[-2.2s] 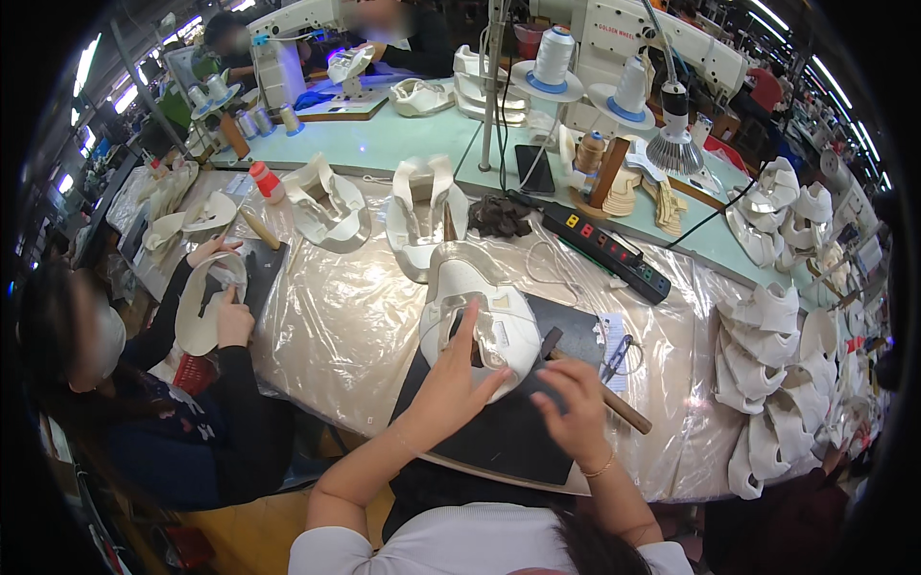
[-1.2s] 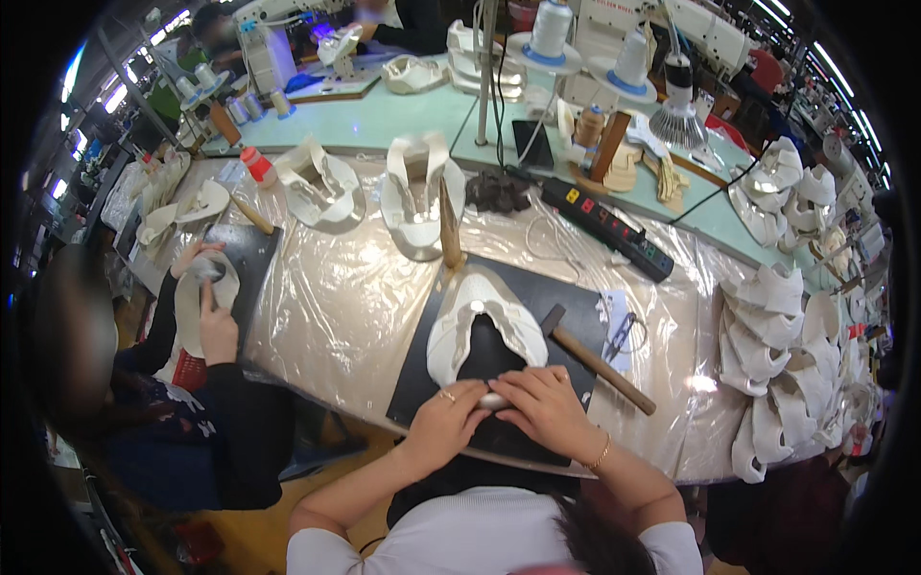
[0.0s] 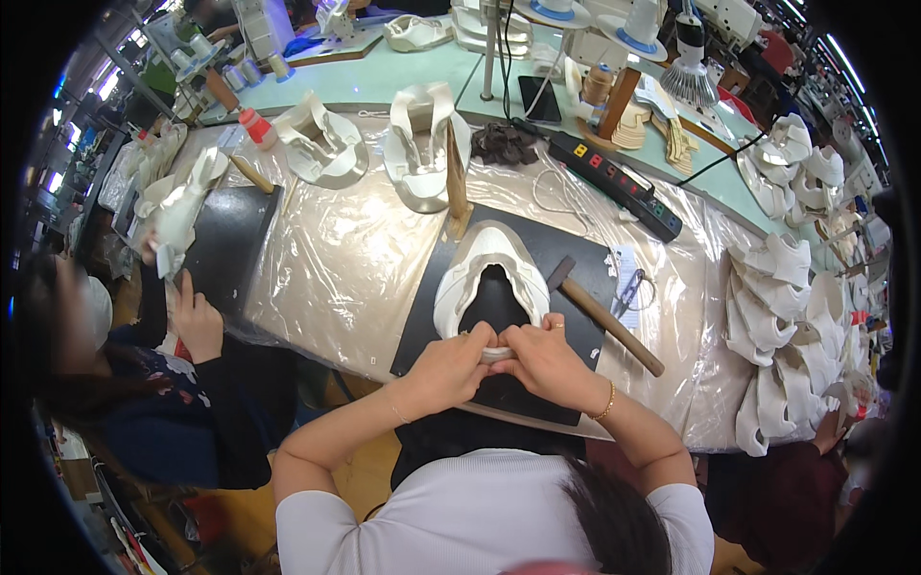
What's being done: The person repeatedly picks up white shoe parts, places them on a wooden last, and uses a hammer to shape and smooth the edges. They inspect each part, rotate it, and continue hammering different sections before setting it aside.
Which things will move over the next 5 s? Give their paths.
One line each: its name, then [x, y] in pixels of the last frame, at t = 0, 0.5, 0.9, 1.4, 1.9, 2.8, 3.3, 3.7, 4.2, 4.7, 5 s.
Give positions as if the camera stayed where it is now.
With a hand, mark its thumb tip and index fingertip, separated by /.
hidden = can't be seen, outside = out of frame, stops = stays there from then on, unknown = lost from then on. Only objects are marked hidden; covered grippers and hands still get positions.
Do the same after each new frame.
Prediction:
white shoe upper with folded collar: [492, 287] [394, 272] [342, 230] stops
stack of white shoe uppers: [767, 296] [767, 296] [767, 296] [767, 296] [767, 296] [760, 287] [753, 284] [751, 274] [722, 232] [718, 249] [713, 256]
black power strip: [614, 183] [614, 183] [614, 183] [614, 183] [614, 183] [624, 187] [621, 163] [621, 154] stops
left hand: [489, 366]/[487, 341] [366, 330]/[362, 297] [453, 282]/[451, 238] [501, 283]/[507, 258] [504, 283]/[508, 259] [599, 183]/[615, 157] [611, 185]/[624, 159] [617, 188]/[638, 160] [645, 225]/[639, 216] [680, 320]/[715, 294] [677, 313]/[688, 304]
right hand: [494, 368]/[506, 349] [522, 346]/[525, 325] [552, 347]/[556, 336] [726, 342]/[736, 336] [736, 356]/[778, 332] [714, 335]/[757, 306] [705, 339]/[753, 313] [702, 311]/[745, 287] [650, 205]/[664, 191] [770, 242]/[772, 244] [771, 251]/[772, 246]

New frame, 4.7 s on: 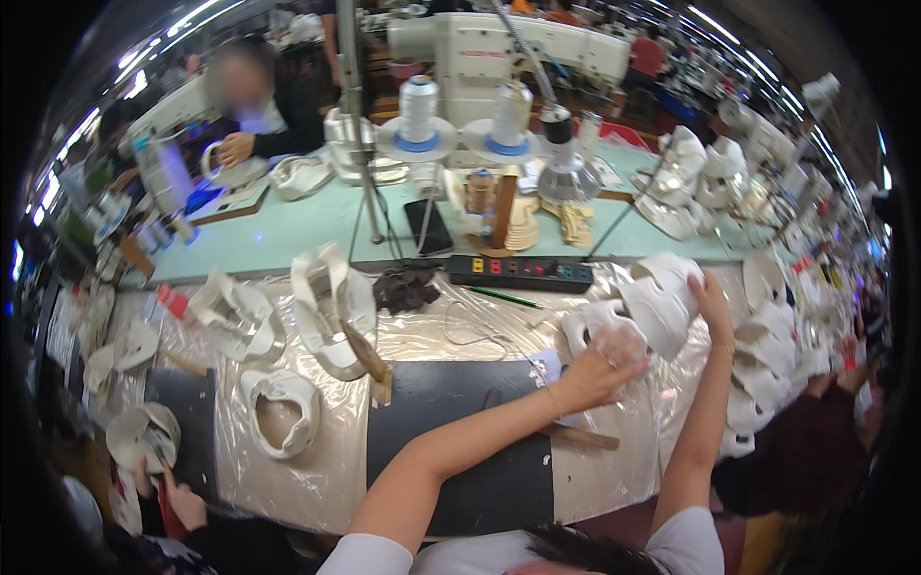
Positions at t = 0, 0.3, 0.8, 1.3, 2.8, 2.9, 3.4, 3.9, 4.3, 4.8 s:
stack of white shoe uppers: [638, 309] [635, 316] [634, 310] [585, 313] [558, 317] stops
white shoe upper with loose lining: hidden hidden hidden hidden [408, 459] [413, 457] [394, 454] [400, 430] [418, 419] [415, 433]
left hand: [621, 391]/[646, 358] [615, 385]/[623, 373] [592, 366]/[595, 362] [509, 334]/[518, 329] [460, 509]/[392, 408] [469, 504]/[396, 407] [478, 487]/[409, 398] [444, 448]/[436, 425] [386, 436]/[386, 400] [443, 432]/[456, 414]
right hand: [688, 275]/[692, 272] [692, 283]/[692, 274] [680, 269]/[687, 265] [644, 286]/[653, 271] [474, 490]/[463, 469] [477, 492]/[468, 469] [460, 466]/[468, 457] [468, 419]/[483, 390] [496, 408]/[494, 406] [467, 429]/[452, 405]

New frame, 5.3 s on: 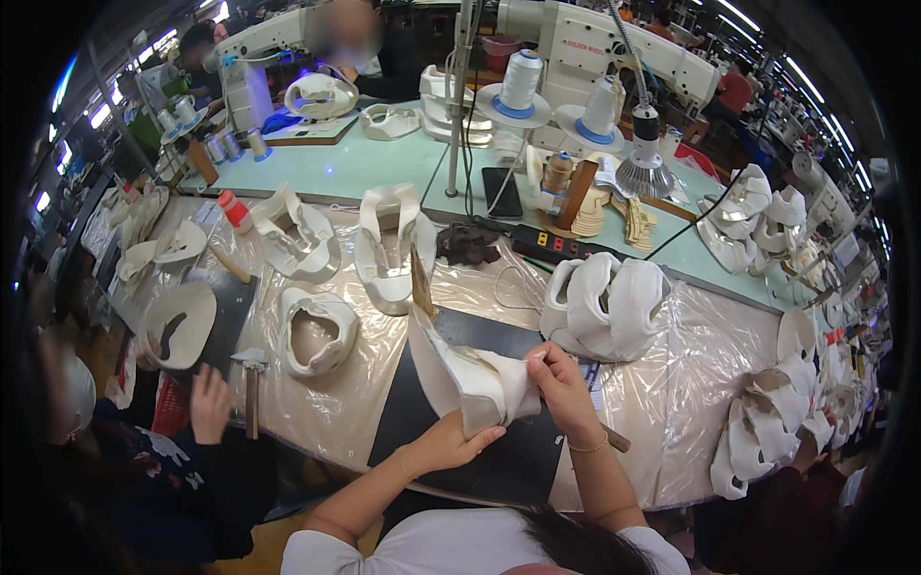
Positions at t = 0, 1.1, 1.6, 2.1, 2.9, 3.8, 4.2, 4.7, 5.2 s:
white shoe upper with loose lining: [472, 378] [439, 360] [357, 318] [388, 269] [398, 278] [378, 279] [377, 280] [376, 273] [380, 271]
left hand: [500, 436]/[495, 426] [457, 391]/[460, 379] [361, 321]/[363, 308] [372, 256]/[383, 245] [376, 280]/[394, 266] [361, 303]/[354, 274] [361, 300]/[351, 274] [416, 341]/[406, 309] [358, 262]/[369, 253]
right hand: [527, 361]/[518, 366] [467, 397]/[481, 388] [383, 329]/[403, 332] [432, 239]/[424, 259] [434, 251]/[430, 268] [401, 242]/[408, 267] [405, 253]/[407, 277] [436, 292]/[437, 289] [405, 221]/[421, 229]

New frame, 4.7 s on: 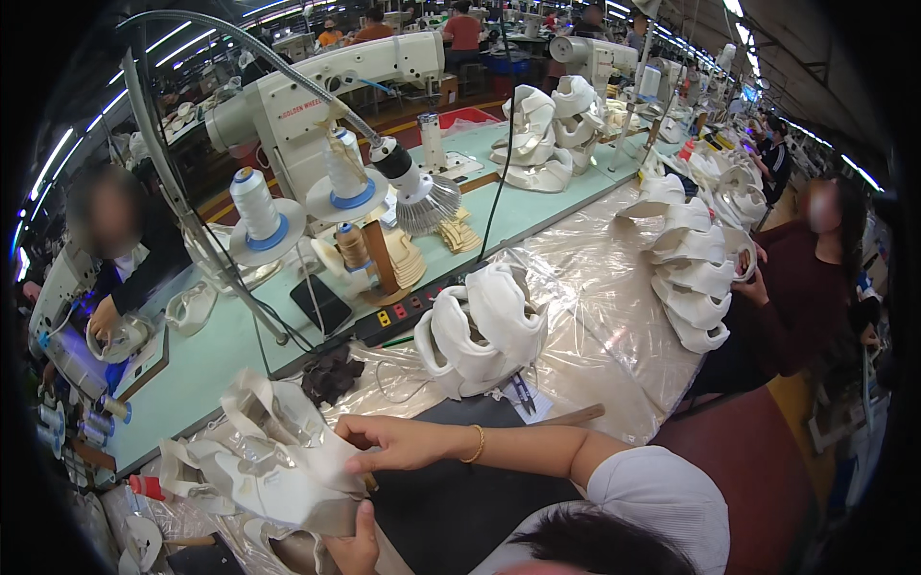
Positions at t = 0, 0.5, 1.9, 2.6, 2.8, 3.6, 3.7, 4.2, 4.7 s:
white shoe upper with loose lining: [288, 483] [289, 480] [307, 464] [308, 465] [310, 464] [309, 466] [309, 464] [314, 464] [305, 455]
left hand: [368, 502]/[336, 477] [267, 487]/[268, 466] [292, 465]/[287, 444] [297, 470]/[289, 444] [290, 465]/[294, 441] [275, 463]/[280, 437] [275, 464]/[280, 435] [279, 464]/[285, 433] [362, 484]/[321, 463]
right hand: [342, 468]/[341, 457] [266, 431]/[283, 421] [279, 408]/[298, 406] [284, 415]/[297, 410] [289, 415]/[300, 411] [270, 414]/[285, 409] [270, 415]/[284, 411] [276, 420]/[284, 415] [279, 363]/[289, 372]

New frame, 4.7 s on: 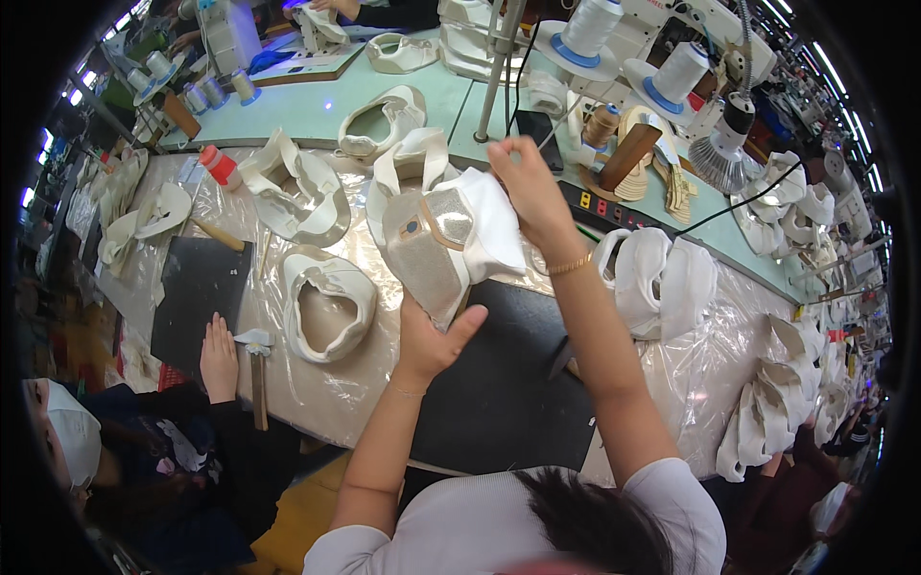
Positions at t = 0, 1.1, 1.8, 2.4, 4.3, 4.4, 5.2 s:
white shoe upper with loose lining: [446, 241] [438, 232] [444, 224] [442, 213] [445, 222] [442, 221] [444, 242]
left hand: [478, 311]/[449, 260] [461, 255]/[460, 232] [415, 209]/[438, 194] [419, 210]/[438, 196] [426, 211]/[436, 192] [421, 210]/[434, 190] [402, 211]/[428, 199]
right hand: [493, 149]/[489, 165] [476, 217]/[485, 212] [479, 160]/[472, 177] [477, 167]/[468, 172] [473, 165]/[463, 174] [473, 164]/[462, 175] [455, 166]/[444, 184]

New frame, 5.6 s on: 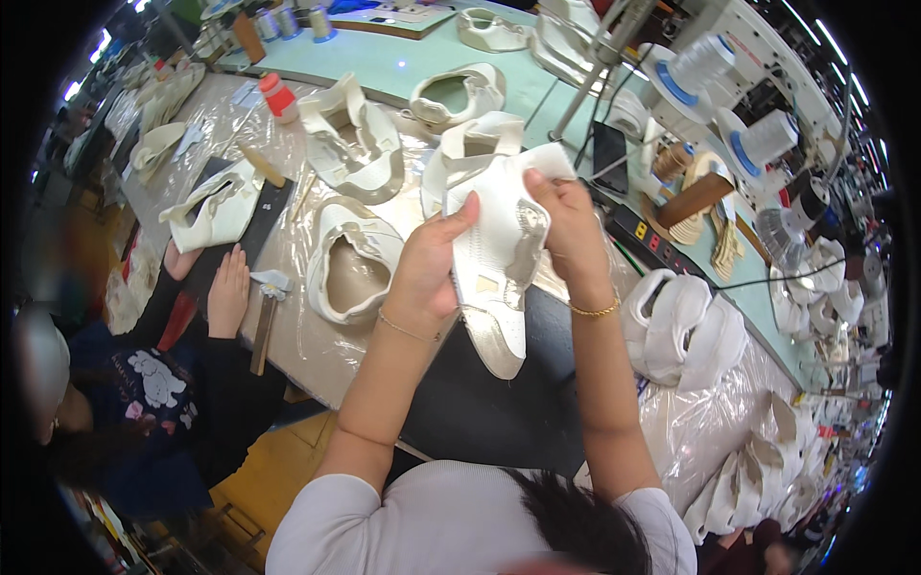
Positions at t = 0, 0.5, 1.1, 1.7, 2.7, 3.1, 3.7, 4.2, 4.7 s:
white shoe upper with loose lining: [501, 244] [497, 239] [495, 247] [501, 238] [561, 398] [571, 413] [574, 410] [567, 417] [538, 417]
left hand: [469, 192]/[501, 193] [474, 193]/[492, 185] [472, 188]/[504, 188] [478, 194]/[498, 191] [557, 420]/[568, 380] [584, 476]/[589, 410] [586, 471]/[590, 417] [564, 465]/[578, 427] [562, 461]/[557, 395]
right hand: [529, 169]/[508, 170] [528, 178]/[515, 175] [526, 171]/[514, 171] [530, 176]/[522, 176] [623, 423]/[611, 372] [605, 441]/[611, 413] [611, 420]/[611, 402] [611, 404]/[603, 394] [580, 402]/[594, 399]

